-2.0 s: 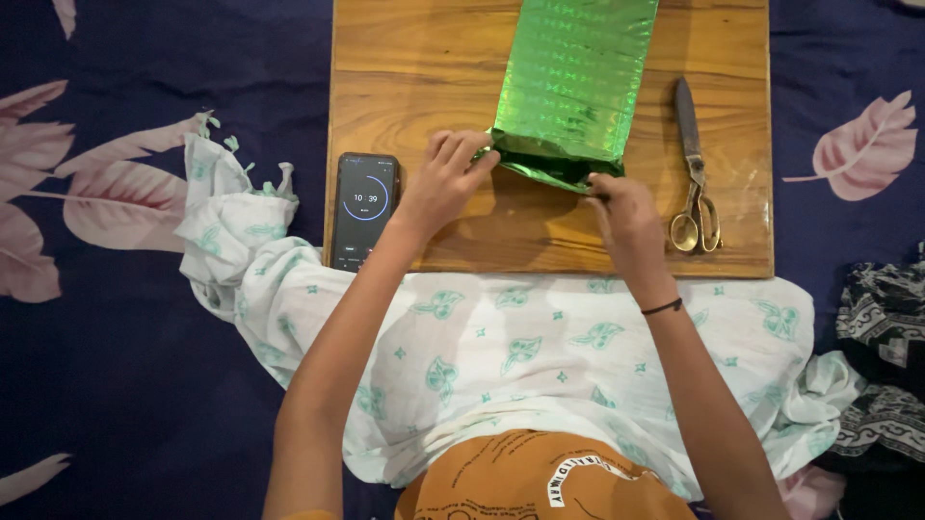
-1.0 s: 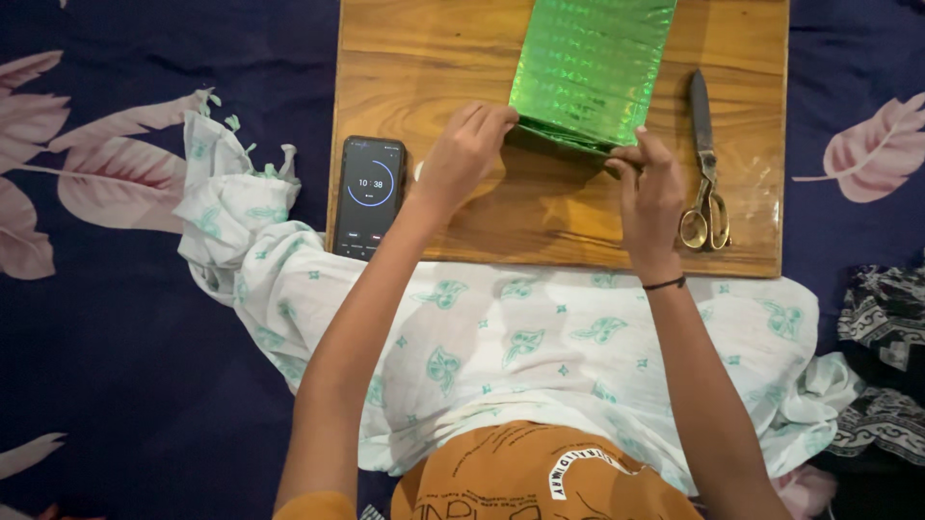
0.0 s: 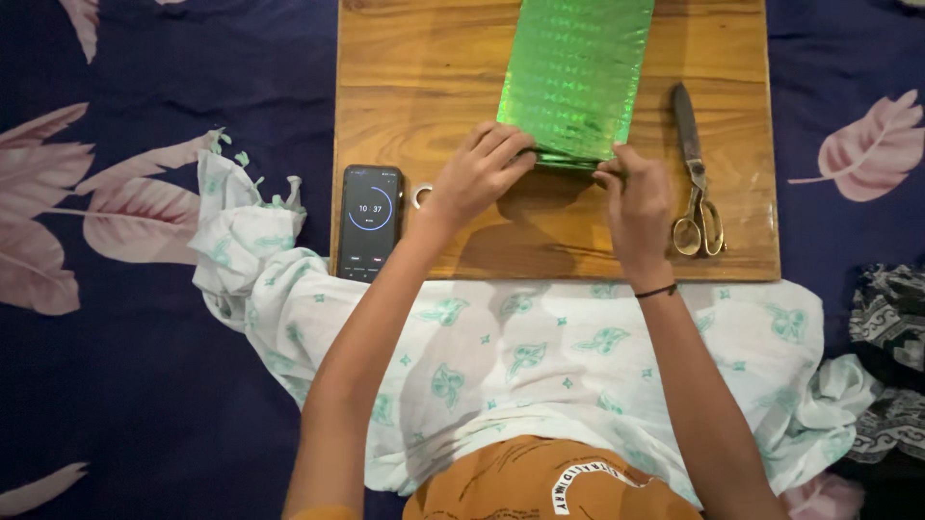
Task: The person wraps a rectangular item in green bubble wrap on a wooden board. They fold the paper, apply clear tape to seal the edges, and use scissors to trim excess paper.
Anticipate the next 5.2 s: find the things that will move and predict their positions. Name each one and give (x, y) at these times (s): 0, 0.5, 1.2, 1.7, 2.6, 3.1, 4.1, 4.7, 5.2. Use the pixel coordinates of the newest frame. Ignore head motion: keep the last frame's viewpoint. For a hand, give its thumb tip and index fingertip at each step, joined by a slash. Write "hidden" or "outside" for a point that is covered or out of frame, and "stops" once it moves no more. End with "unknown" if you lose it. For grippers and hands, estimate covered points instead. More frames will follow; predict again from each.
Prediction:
left hand: (517, 170)/(528, 156) (520, 170)/(548, 148) (532, 161)/(539, 149) (542, 171)/(547, 159) (543, 162)/(549, 151) (545, 163)/(549, 153) (544, 149)/(561, 128) (539, 161)/(560, 129) (538, 148)/(563, 113)
right hand: (606, 170)/(620, 145) (609, 172)/(630, 141) (604, 170)/(641, 121) (602, 168)/(623, 124) (573, 173)/(572, 161) (571, 176)/(571, 158) (571, 183)/(568, 174) (571, 176)/(568, 168) (572, 163)/(570, 159)

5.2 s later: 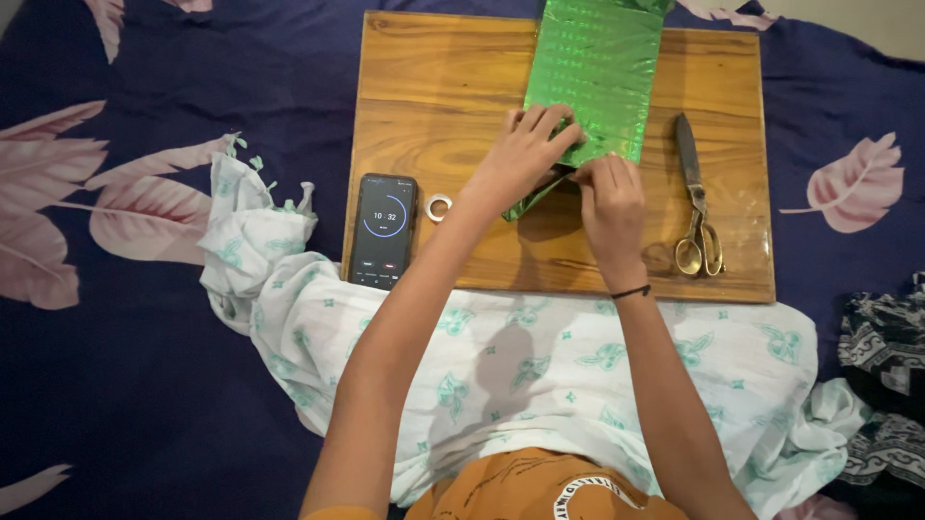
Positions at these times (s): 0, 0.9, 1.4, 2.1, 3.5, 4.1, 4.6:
left hand: (550, 165)/(577, 133) (547, 157)/(576, 136) (561, 198)/(576, 140) (556, 163)/(569, 124) (549, 176)/(570, 139) (554, 190)/(565, 147) (522, 221)/(508, 195)
right hand: (585, 180)/(584, 176) (584, 168)/(591, 162) (577, 171)/(588, 156) (587, 168)/(597, 144) (576, 192)/(587, 148) (572, 200)/(595, 144) (587, 230)/(619, 207)

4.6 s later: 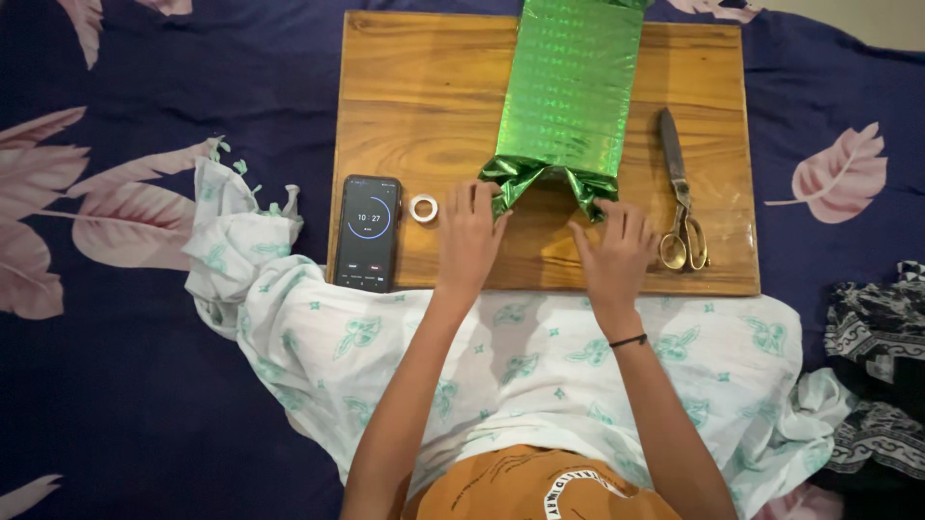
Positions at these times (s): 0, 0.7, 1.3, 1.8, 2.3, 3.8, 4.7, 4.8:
left hand: (507, 215)/(493, 189) (481, 178)/(483, 172) (488, 160)/(487, 150) (515, 171)/(512, 157) (505, 163)/(510, 151) (505, 150)/(501, 137) (442, 202)/(439, 169) (444, 224)/(426, 175)
right hand: (571, 222)/(601, 199) (609, 199)/(607, 191) (617, 187)/(621, 186) (595, 181)/(605, 177) (600, 178)/(607, 175) (603, 176)/(617, 180) (603, 180)/(607, 171) (603, 193)/(607, 182)

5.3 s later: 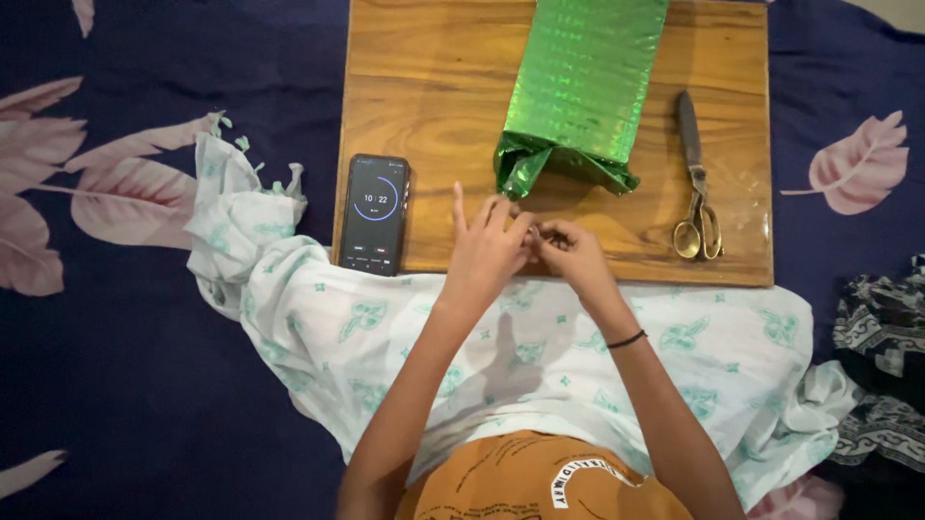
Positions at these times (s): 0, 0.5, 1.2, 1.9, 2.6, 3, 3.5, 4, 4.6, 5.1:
small roll of clear tape: hidden (544, 224) (556, 244) (575, 240) (562, 198) (558, 226) (556, 197) (580, 213) (585, 234) (585, 243)
left hand: (524, 251)/(529, 220) (538, 243)/(539, 203) (553, 250)/(562, 227) (572, 241)/(582, 222) (558, 209)/(562, 182) (558, 214)/(567, 210) (560, 211)/(558, 185) (581, 225)/(584, 194) (576, 218)/(583, 205) (566, 223)/(565, 219)
right hand: (535, 236)/(530, 234) (556, 227)/(546, 225) (557, 230)/(544, 236) (573, 221)/(564, 224) (577, 192)/(565, 193) (564, 209)/(553, 214) (571, 195)/(558, 194) (587, 200)/(578, 209) (590, 210)/(579, 225) (585, 223)/(573, 235)

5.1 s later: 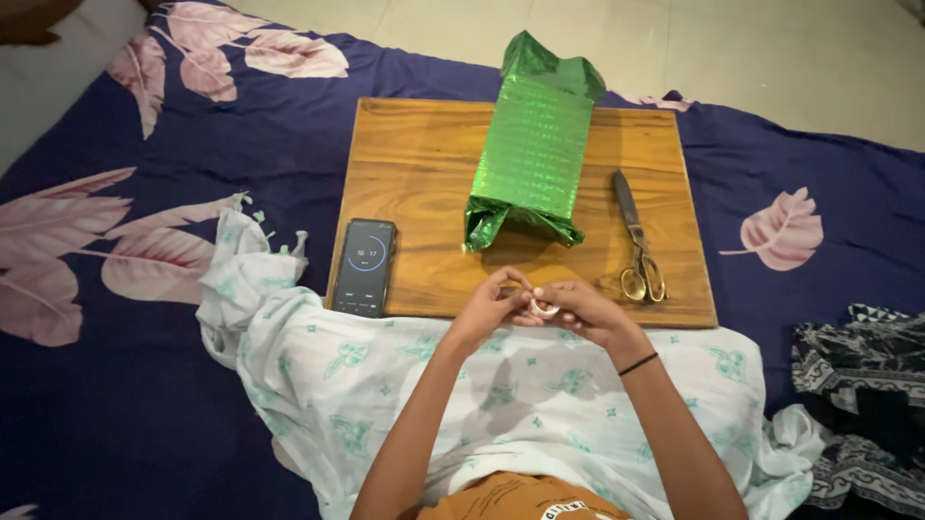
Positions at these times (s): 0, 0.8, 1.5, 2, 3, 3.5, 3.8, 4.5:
small roll of clear tape: (543, 306) (550, 295) (552, 288) (547, 290) (516, 278) (521, 265) (516, 273) (507, 286)
brass-handled scissors: (636, 235) (636, 235) (636, 235) (636, 235) (638, 242) (668, 249) (632, 300) (563, 299)
left hand: (527, 292)/(526, 289) (533, 280)/(536, 280) (521, 294)/(516, 284) (528, 280)/(515, 271) (521, 276)/(519, 253) (518, 247)/(527, 236) (516, 269)/(522, 251) (506, 251)/(511, 241)
right hand: (542, 290)/(534, 302) (546, 279)/(539, 295) (553, 273)/(552, 288) (554, 280)/(543, 286) (640, 281)/(656, 263) (679, 269)/(657, 274) (617, 336)/(643, 310) (571, 338)/(592, 319)

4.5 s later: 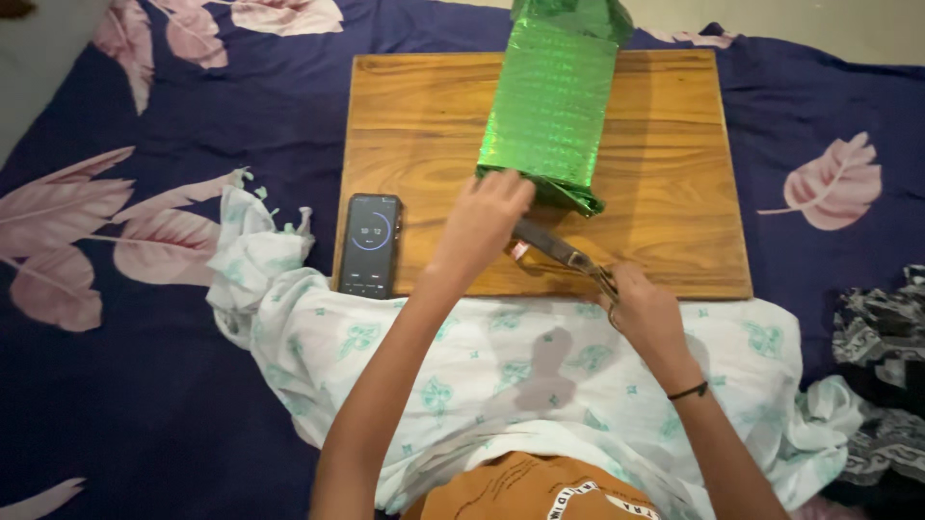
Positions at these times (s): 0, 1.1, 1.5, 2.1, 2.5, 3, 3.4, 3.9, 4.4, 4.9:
brass-handled scissors: (581, 261) (566, 280) (564, 290) (561, 290) (564, 291) (577, 287) (573, 297) stops
left hand: (518, 211)/(523, 200) (534, 218)/(519, 218) (545, 216)/(523, 220) (518, 198)/(535, 222) (523, 203)/(526, 221) (535, 208)/(531, 212) (506, 180)/(536, 204) (516, 186)/(536, 215) (525, 194)/(537, 222) (525, 191)/(540, 224)
right hand: (588, 301)/(613, 281) (575, 311)/(556, 307) (580, 325)/(550, 314) (575, 324)/(549, 316) (570, 322)/(554, 318) (577, 314)/(565, 309) (577, 341)/(572, 332) (581, 342)/(572, 339) (575, 335)/(564, 336) (557, 339)/(570, 336)

